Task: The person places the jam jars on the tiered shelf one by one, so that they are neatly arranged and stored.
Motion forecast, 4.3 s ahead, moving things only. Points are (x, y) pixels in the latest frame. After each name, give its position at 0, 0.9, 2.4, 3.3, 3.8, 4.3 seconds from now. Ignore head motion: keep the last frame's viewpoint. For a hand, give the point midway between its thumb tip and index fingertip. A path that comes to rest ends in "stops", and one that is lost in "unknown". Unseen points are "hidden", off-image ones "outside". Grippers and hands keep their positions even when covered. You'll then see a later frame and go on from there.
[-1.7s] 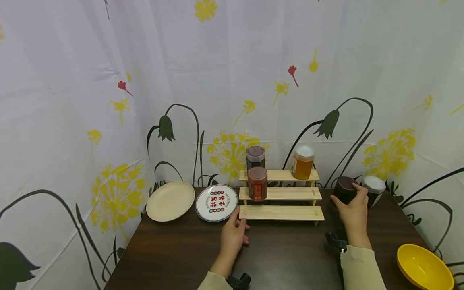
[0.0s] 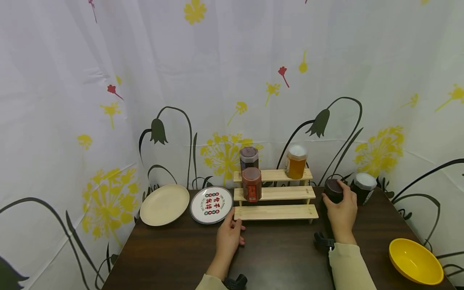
dark purple jam jar: (334, 191) (333, 184) (302, 184) stops
right hand: (321, 187) (319, 178) (293, 182) (289, 185) stops

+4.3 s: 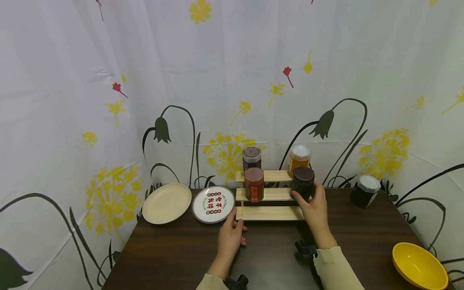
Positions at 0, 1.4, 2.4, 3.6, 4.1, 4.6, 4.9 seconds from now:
black jam jar with white lid: (365, 191) (365, 191) (363, 191) (355, 188) (350, 193) (334, 203) (323, 207)
right hand: (292, 185) (359, 173) (353, 182) (342, 177) (337, 183) (322, 194) (313, 197)

